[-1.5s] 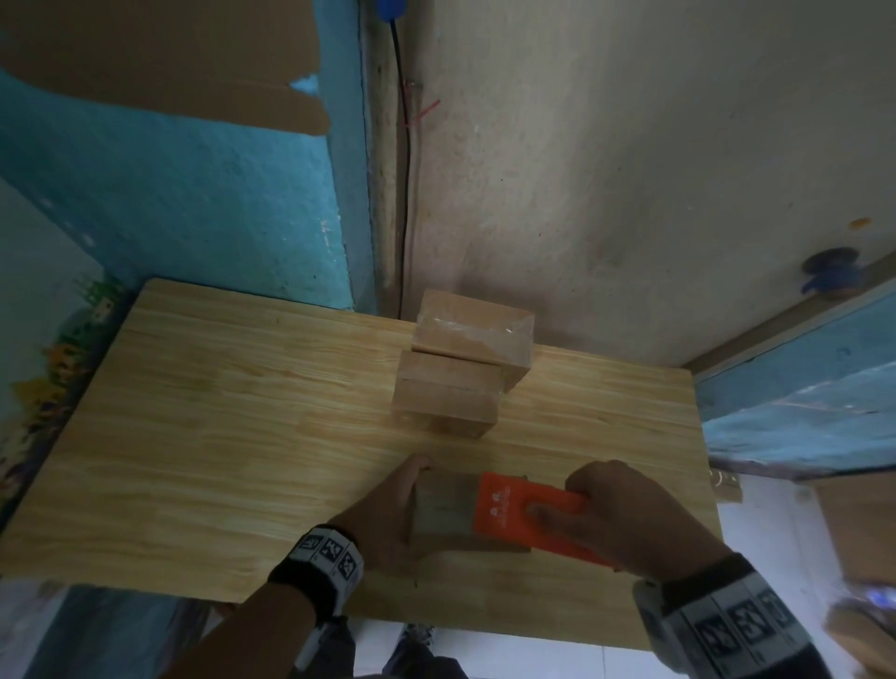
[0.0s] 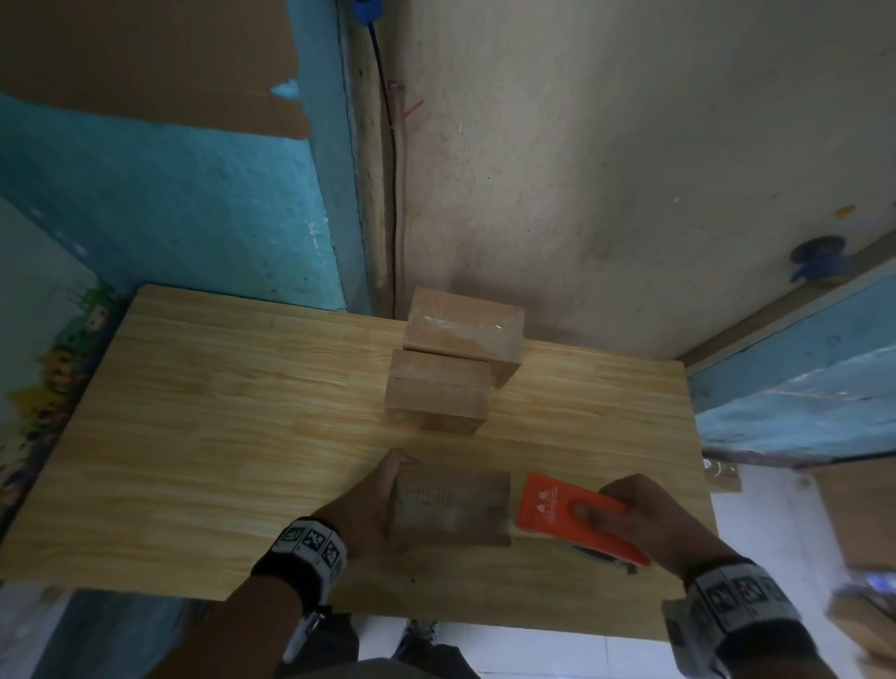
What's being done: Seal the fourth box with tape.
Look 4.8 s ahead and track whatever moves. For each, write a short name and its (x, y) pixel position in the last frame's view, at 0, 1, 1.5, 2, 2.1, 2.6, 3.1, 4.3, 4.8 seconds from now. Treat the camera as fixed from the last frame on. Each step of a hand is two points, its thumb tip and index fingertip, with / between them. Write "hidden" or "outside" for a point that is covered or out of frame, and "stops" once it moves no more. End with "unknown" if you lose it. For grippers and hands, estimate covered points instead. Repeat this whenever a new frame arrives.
orange tape dispenser with yellow roll: (577, 518) (553, 530) (544, 525) (537, 515) (540, 506) (541, 495) (552, 506) stops
small dark cardboard box: (451, 505) (438, 506) (435, 505) (440, 500) (440, 502) (437, 509) (418, 481) (441, 506) (429, 490)
left hand: (424, 548)/(428, 467) (402, 544)/(414, 465) (403, 547)/(415, 462) (413, 548)/(410, 463) (415, 551)/(412, 465) (410, 557)/(408, 469) (393, 534)/(380, 455) (413, 514)/(410, 463) (395, 536)/(400, 459)
right hand: (566, 507)/(587, 530) (540, 550)/(567, 521) (514, 506)/(560, 508) (504, 491)/(532, 509) (517, 489)/(538, 509) (500, 496)/(527, 521) (470, 506)/(496, 437) (496, 434)/(479, 461) (487, 444)/(475, 455)

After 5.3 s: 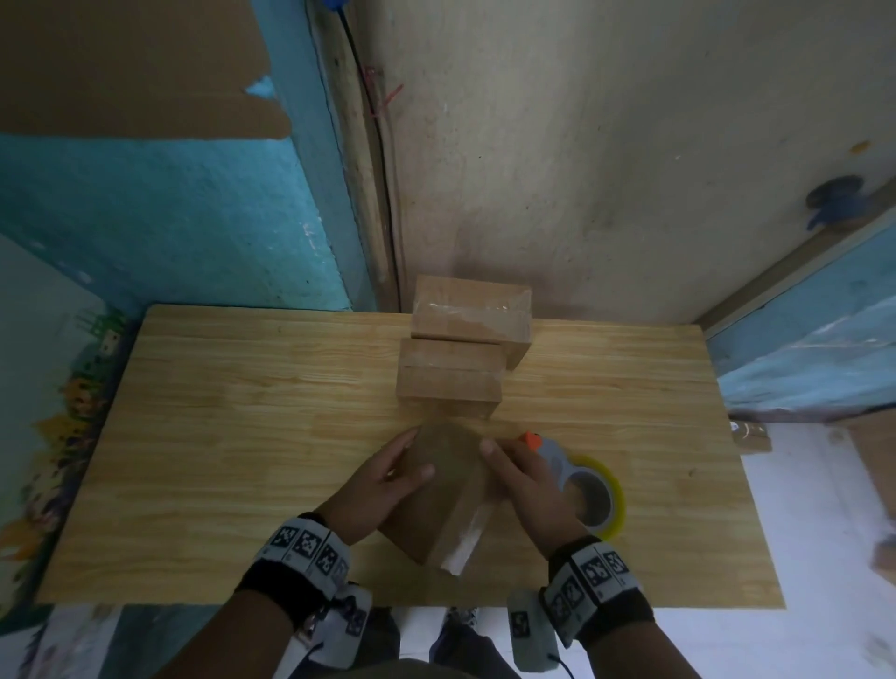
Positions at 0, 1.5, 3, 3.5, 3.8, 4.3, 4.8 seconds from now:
orange tape dispenser with yellow roll: (575, 486) (565, 482) (531, 489) (510, 479) (516, 473) (506, 447) (552, 463)
left hand: (434, 462)/(430, 421) (439, 456)/(450, 456) (445, 428)/(461, 439) (428, 414)/(454, 434) (436, 427)/(455, 434) (430, 427)/(430, 415) (377, 432)/(373, 422)
right hand: (482, 436)/(475, 444) (538, 503)/(562, 483) (544, 461)/(553, 501) (522, 463)/(527, 479) (530, 454)/(537, 476) (521, 426)/(529, 451) (562, 444)/(577, 468)

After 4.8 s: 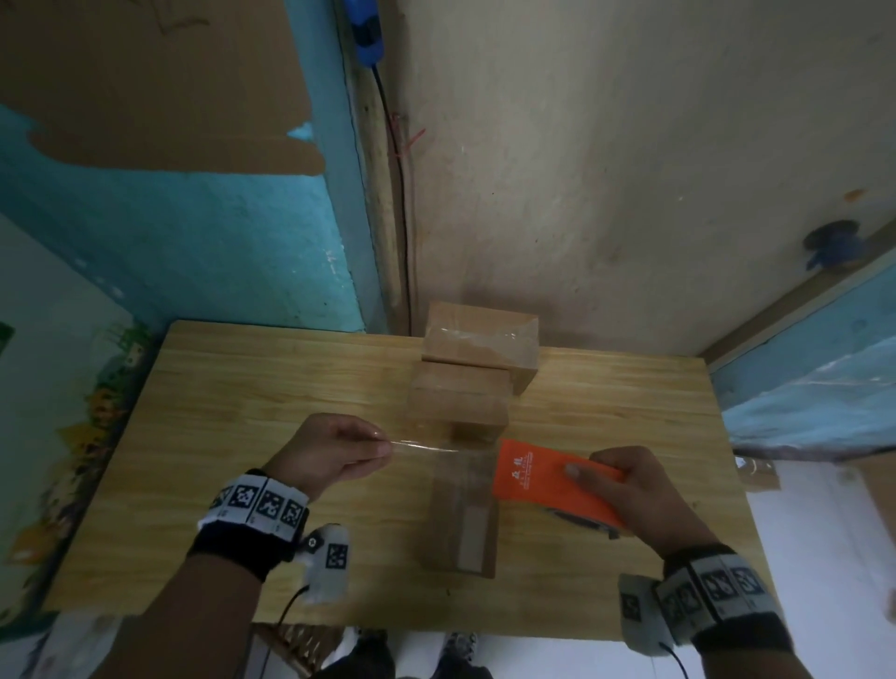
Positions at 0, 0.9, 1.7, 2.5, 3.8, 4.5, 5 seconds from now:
orange tape dispenser with yellow roll: (557, 486) (537, 483) (539, 488) (536, 490) (567, 499) (546, 477) (552, 474)
small dark cardboard box: (463, 511) (463, 511) (463, 511) (473, 516) (473, 514) (473, 512) (472, 495)
left hand: (387, 450)/(384, 441) (386, 461)/(383, 455) (434, 470)/(445, 473) (484, 510)/(483, 434) (486, 567)/(480, 439) (491, 567)/(486, 433) (467, 425)/(489, 451)
right hand: (567, 468)/(581, 494) (543, 462)/(560, 492) (543, 470)/(559, 500) (539, 471)/(550, 499) (553, 488)/(584, 497) (535, 456)/(566, 491) (573, 460)/(561, 487)

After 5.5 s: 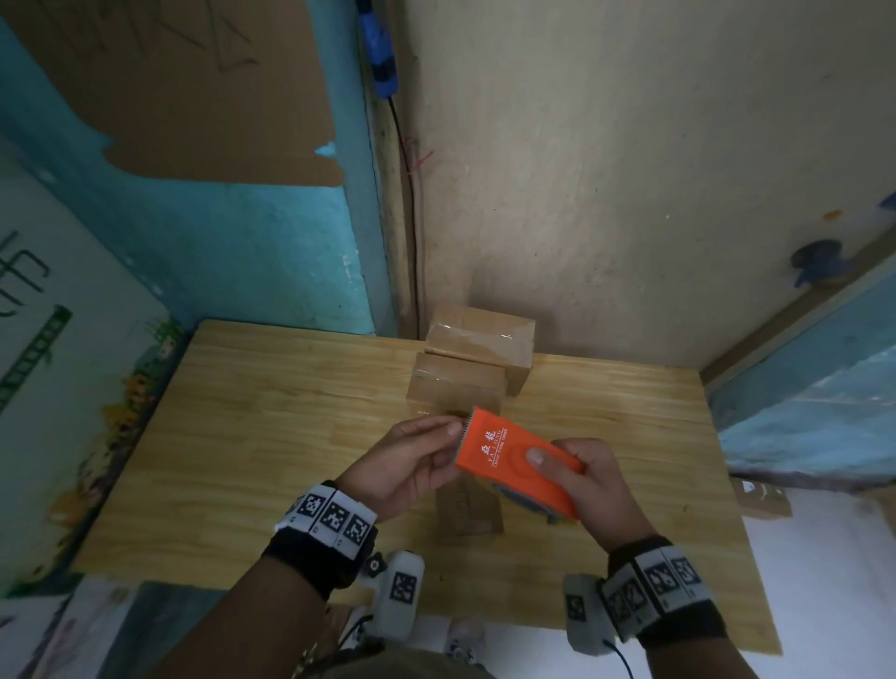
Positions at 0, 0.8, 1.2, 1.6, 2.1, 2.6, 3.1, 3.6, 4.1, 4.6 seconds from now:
orange tape dispenser with yellow roll: (518, 465) (515, 475) (513, 479) (545, 498) (577, 504) (584, 497) (566, 502) (536, 506) (524, 517) (544, 527)
small dark cardboard box: (468, 489) (468, 489) (468, 489) (468, 489) (468, 489) (468, 489) (468, 489) (451, 472) (449, 466) (450, 465)
left hand: (456, 427)/(475, 425) (451, 458)/(461, 451) (405, 465)/(411, 460) (373, 488)/(381, 488) (371, 506)/(379, 508) (402, 521)/(404, 515) (433, 530)/(427, 540) (412, 482)/(417, 487) (466, 453)/(416, 435) (469, 449)/(419, 433)
right hand: (531, 451)/(543, 481) (521, 460)/(533, 484) (514, 466)/(534, 486) (545, 485)/(570, 501) (578, 498)/(599, 512) (576, 486)/(607, 506) (563, 492)/(588, 509) (534, 494)/(558, 514) (524, 500)/(546, 526) (538, 523)/(565, 533)

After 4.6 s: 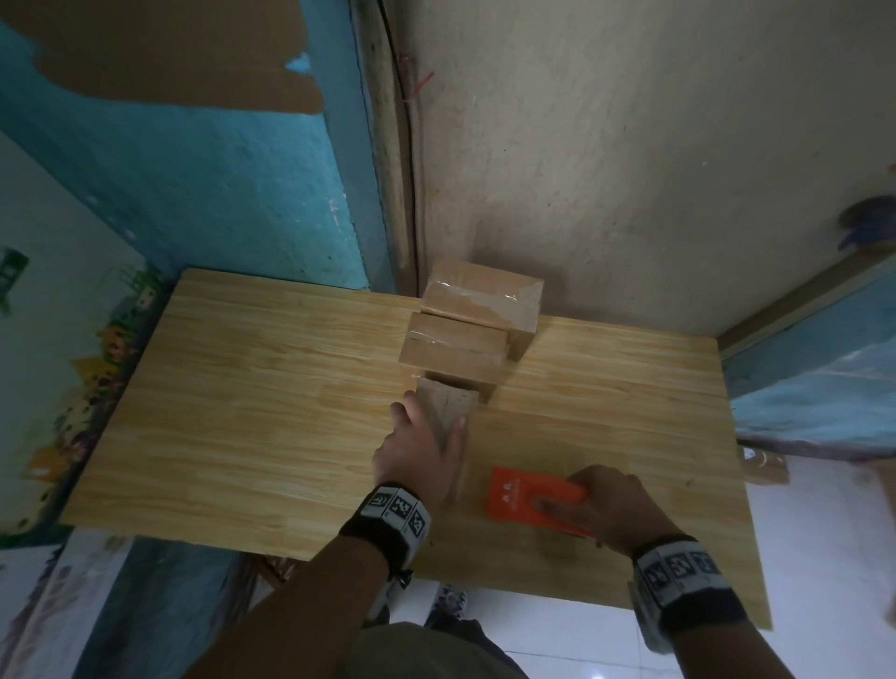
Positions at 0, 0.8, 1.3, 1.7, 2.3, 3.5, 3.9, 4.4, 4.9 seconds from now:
orange tape dispenser with yellow roll: (539, 501) (550, 497) (509, 488) (493, 487) (566, 462) (627, 479) (643, 498) (655, 495) (655, 495)
small dark cardboard box: (442, 435) (440, 432) (441, 434) (441, 432) (465, 450) (476, 436) (467, 426) (463, 405) (458, 422)
left hand: (464, 418)/(412, 399) (463, 419)/(412, 399) (464, 420)/(413, 395) (463, 419)/(413, 392) (477, 490)/(465, 407) (451, 458)/(494, 391) (442, 437)/(441, 351) (470, 415)/(409, 363) (411, 310)/(404, 300)
right hand: (533, 498)/(561, 507) (547, 488)/(579, 508) (494, 470)/(537, 482) (471, 469)/(516, 506) (543, 458)/(570, 476) (598, 462)/(614, 488) (583, 439)/(606, 444) (467, 410)/(499, 368) (520, 351)/(563, 323)

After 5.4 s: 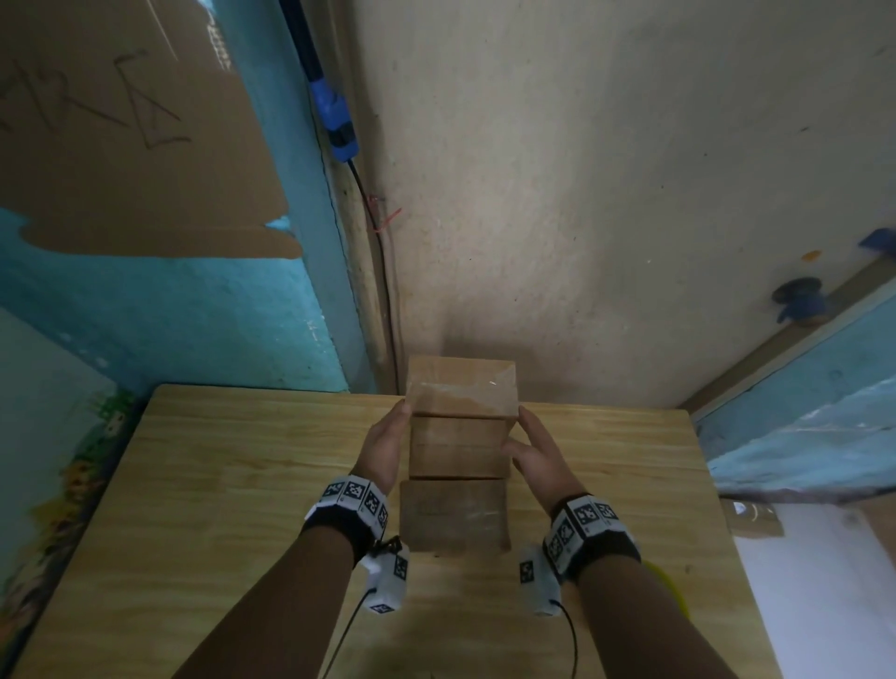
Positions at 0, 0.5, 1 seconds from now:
small taped cardboard box: (458, 447) (453, 488) (452, 496)
larger taped cardboard box: (462, 388) (459, 418) (457, 431)
left hand: (410, 395)/(417, 398) (418, 427)/(433, 436) (392, 420)/(370, 416)
right hand: (498, 443)/(504, 402) (497, 473)/(499, 436) (505, 468)/(540, 424)

